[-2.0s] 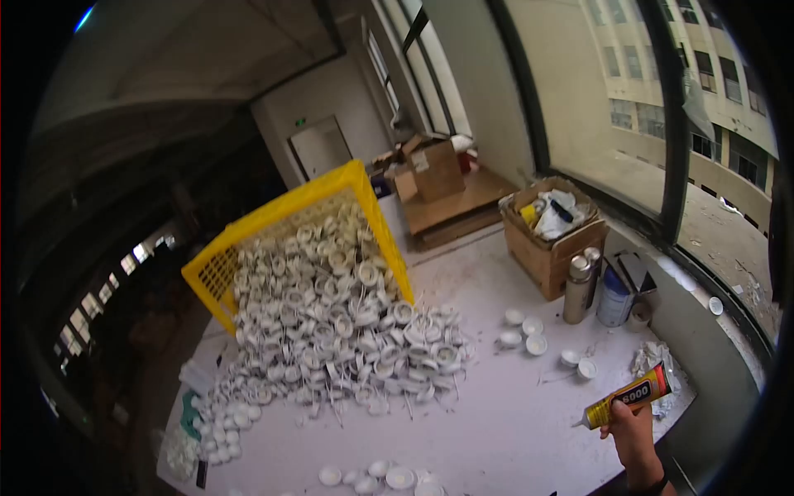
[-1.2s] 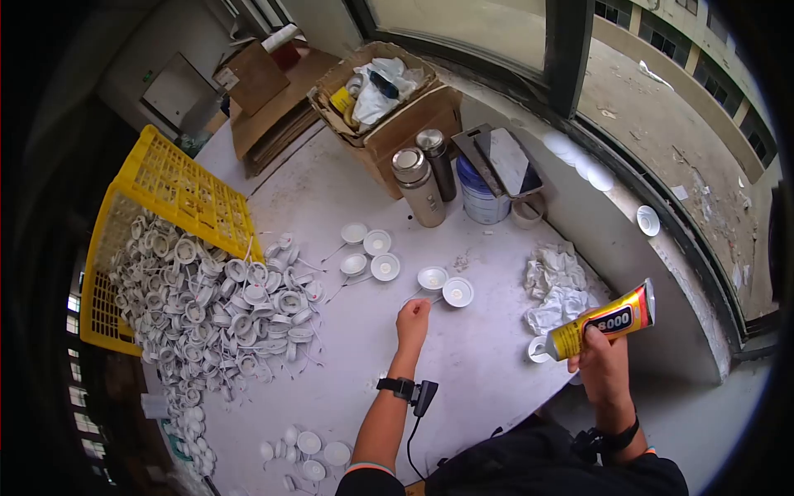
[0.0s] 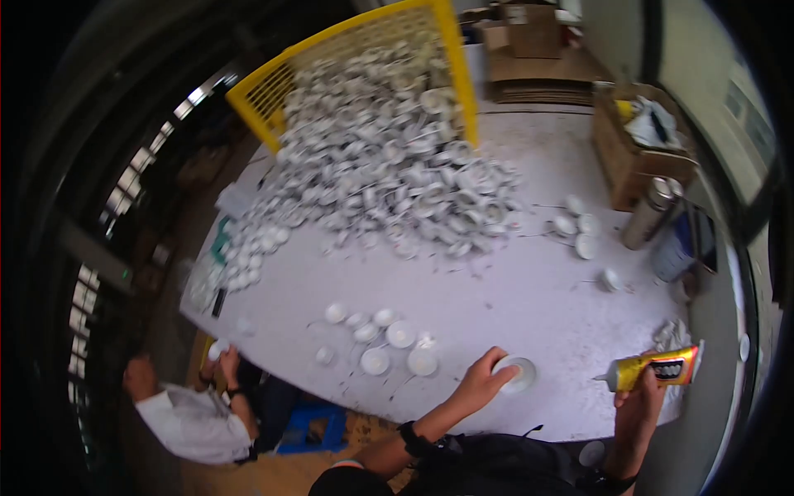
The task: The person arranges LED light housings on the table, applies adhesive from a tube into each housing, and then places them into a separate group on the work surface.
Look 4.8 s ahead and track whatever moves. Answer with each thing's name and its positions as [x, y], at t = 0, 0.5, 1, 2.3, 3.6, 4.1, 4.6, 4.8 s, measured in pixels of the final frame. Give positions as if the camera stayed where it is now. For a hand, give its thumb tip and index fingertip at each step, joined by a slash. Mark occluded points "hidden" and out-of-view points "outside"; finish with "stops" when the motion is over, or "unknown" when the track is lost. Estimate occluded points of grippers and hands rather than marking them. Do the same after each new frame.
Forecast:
yellow adhesive tube: [653, 368] [604, 375] [588, 390] [575, 412] [582, 366] [619, 371] [688, 356] [694, 345]
white LED housing: [515, 373] [461, 387] [494, 395] [490, 395] [332, 357] [329, 335] stops
left hand: [514, 366]/[507, 363] [437, 366]/[477, 361] [464, 374]/[511, 377] [461, 376]/[504, 373] [314, 349]/[329, 349] [269, 290]/[278, 290] [533, 261]/[530, 264] [552, 228]/[545, 229]
right hand: [653, 366]/[648, 354] [594, 377]/[594, 358] [548, 395]/[571, 366] [533, 420]/[545, 389] [569, 364]/[578, 345] [607, 371]/[616, 354] [681, 354]/[679, 349] [688, 343]/[686, 341]

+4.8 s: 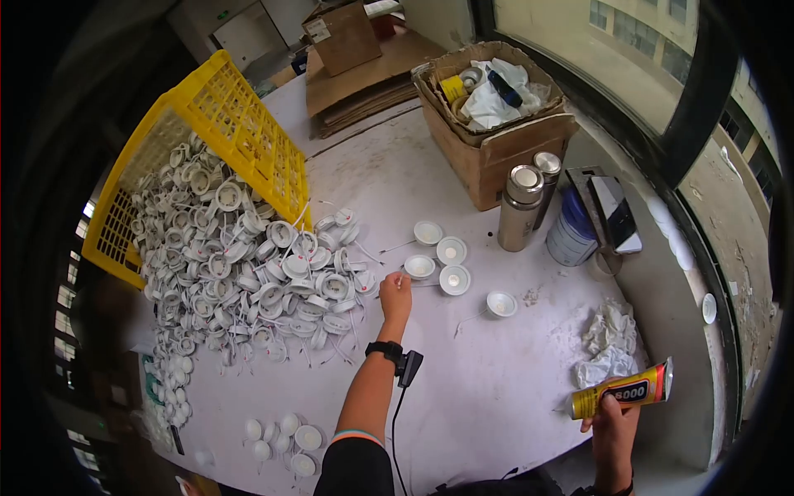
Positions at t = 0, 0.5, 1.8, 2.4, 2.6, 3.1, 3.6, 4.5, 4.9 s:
yellow adhesive tube: [620, 392] [596, 375] outside outside outside outside outside outside [617, 412]
white LED housing: [419, 265] [408, 273] outside outside outside outside [302, 483] [260, 457] [260, 457]
left hand: [405, 276]/[400, 278] [402, 276]/[394, 278] outside outside outside outside/[353, 493] [267, 488]/[288, 477] [245, 440]/[247, 435] [414, 313]/[413, 310]
right hand: [608, 397]/[608, 385] [584, 380]/[586, 368] outside outside outside outside outside/[418, 493] outside/[494, 494] [604, 418]/[601, 402]

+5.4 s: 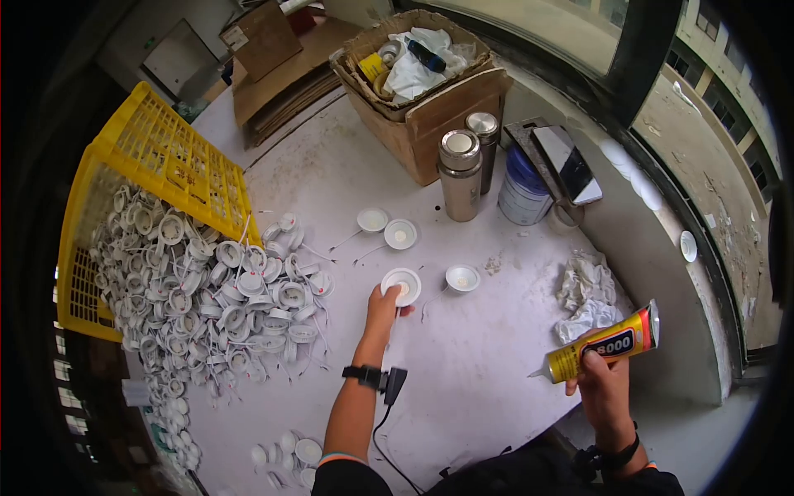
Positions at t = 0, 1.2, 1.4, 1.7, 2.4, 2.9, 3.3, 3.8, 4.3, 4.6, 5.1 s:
yellow adhesive tube: [602, 346] outside outside outside outside outside outside [539, 479] [646, 367] [640, 366] [533, 486]
white LED housing: [401, 286] outside outside outside outside outside [280, 487] [275, 479] stops
white LED housing: [462, 279] [462, 279] [462, 279] [462, 279] [462, 279] [462, 279] [462, 279] [462, 279] [463, 278] [464, 298] [364, 466]
left hand: [397, 287]/[399, 289] outside outside outside outside outside/[299, 489] [272, 489]/[280, 482] [270, 448]/[270, 442] [457, 278]/[440, 279] [457, 296]/[443, 295] [335, 460]/[365, 456]
right hand: [590, 354]/[584, 339] outside outside outside outside outside/[440, 486] outside/[434, 483] [517, 488]/[517, 469] [633, 376]/[630, 360] [629, 372]/[625, 358] outside/[513, 471]

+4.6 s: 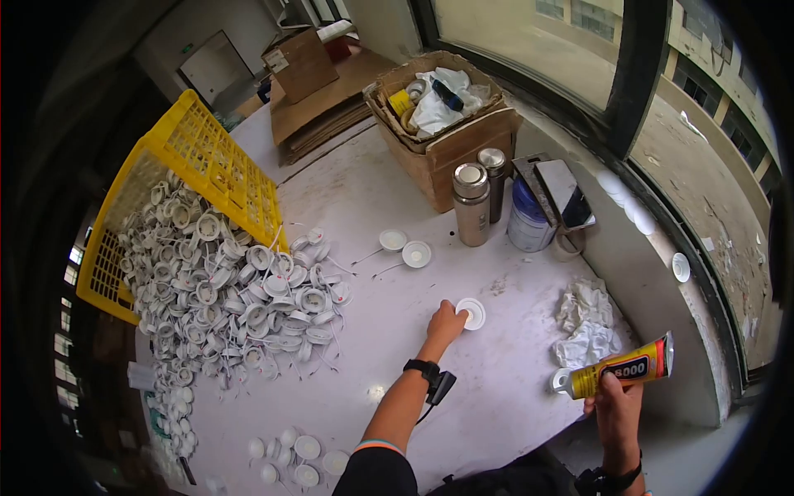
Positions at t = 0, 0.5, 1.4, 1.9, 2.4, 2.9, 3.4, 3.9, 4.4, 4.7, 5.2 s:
yellow adhesive tube: [620, 370] [507, 462] outside outside outside outside outside outside outside outside [420, 483]
white LED housing: [469, 314] [343, 459] outside outside outside outside outside outside outside outside [255, 486]
left hand: [462, 312]/[451, 311] [333, 440]/[361, 439] outside/[369, 493] outside/[372, 494] [322, 493]/[361, 485] [318, 491]/[357, 485] [325, 493]/outside outside outside outside/[349, 489] [259, 478]/[271, 474]
right hand: [608, 374]/[606, 363] [490, 471]/[491, 448] outside outside outside outside outside outside outside outside [406, 494]/[418, 467]

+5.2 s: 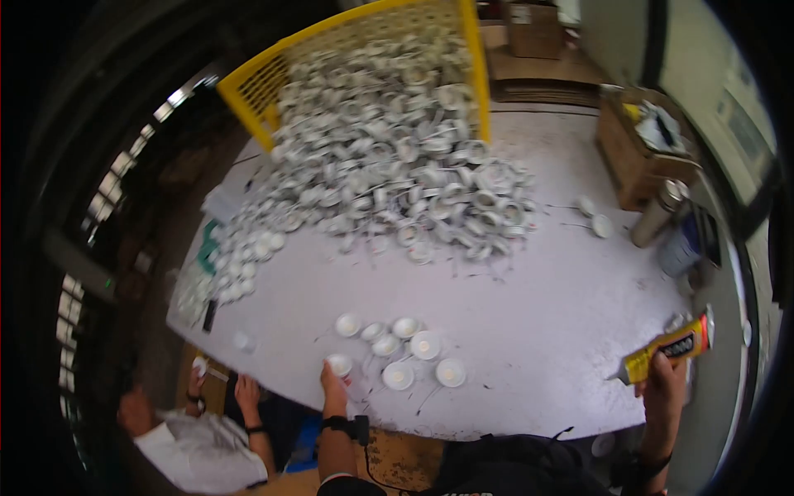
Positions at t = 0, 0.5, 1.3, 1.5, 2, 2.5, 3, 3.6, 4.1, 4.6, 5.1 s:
yellow adhesive tube: [665, 348] [693, 340] [703, 311] [704, 308] [692, 341] [686, 353] [678, 365] [687, 368] [665, 346] [656, 347] [676, 346]
white LED housing: [339, 365] [210, 374] [210, 374] [210, 374] [210, 374] [210, 374] [210, 374] [210, 374] [210, 374] [210, 374] hidden
white LED housing: [602, 226] [602, 226] [603, 245] [601, 277] [621, 349] [628, 362] [632, 363] [622, 369] [619, 374] [350, 376] hidden
left hand: [322, 359]/[335, 361] [441, 289]/[442, 289] [592, 250]/[583, 245] [592, 283]/[592, 291] [585, 342]/[609, 340] [588, 356]/[610, 349] [592, 357]/[614, 355] [581, 357]/[603, 356] [574, 361]/[604, 364] [336, 375]/[351, 370] [332, 346]/[322, 348]
right hand: [659, 355]/[655, 342] [689, 341]/[681, 336] [700, 308]/[693, 310] [700, 308]/[693, 307] [673, 346]/[679, 328] [657, 362]/[671, 336] [648, 371]/[663, 344] [659, 386]/[665, 365] [647, 355]/[648, 337] [648, 348]/[647, 335] [668, 348]/[664, 339]

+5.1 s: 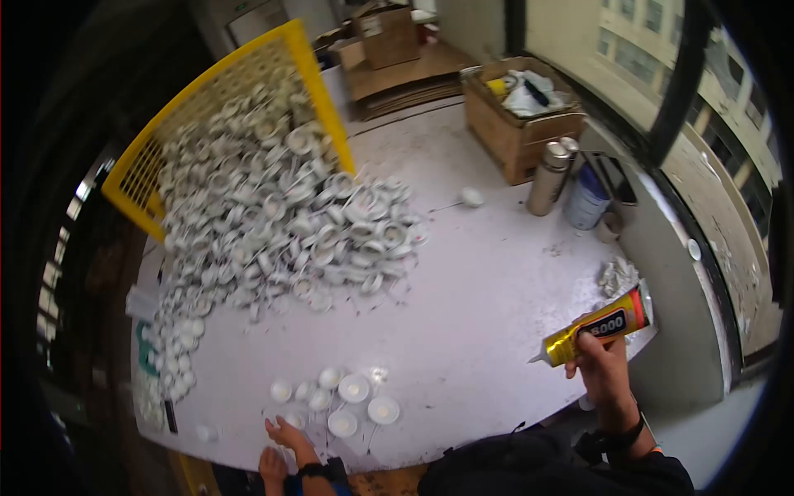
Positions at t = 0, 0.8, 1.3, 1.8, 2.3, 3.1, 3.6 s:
yellow adhesive tube: [595, 327] [614, 259] [617, 267] [601, 338] [578, 374] [579, 392] [568, 407]
white LED housing: [470, 196] [470, 199] [496, 287] [487, 397] [492, 416] [490, 424] [488, 423]
left hand: [277, 415]/[270, 418] [466, 201]/[454, 199] [486, 283]/[501, 292] [451, 392]/[489, 379] [455, 412]/[486, 388] [453, 421]/[488, 395] [446, 417]/[480, 394]
right hand: [585, 334]/[579, 323] [611, 258]/[605, 262] [612, 269]/[604, 268] [578, 355]/[578, 331] [541, 398]/[548, 365] [540, 410]/[541, 387] [532, 440]/[526, 416]

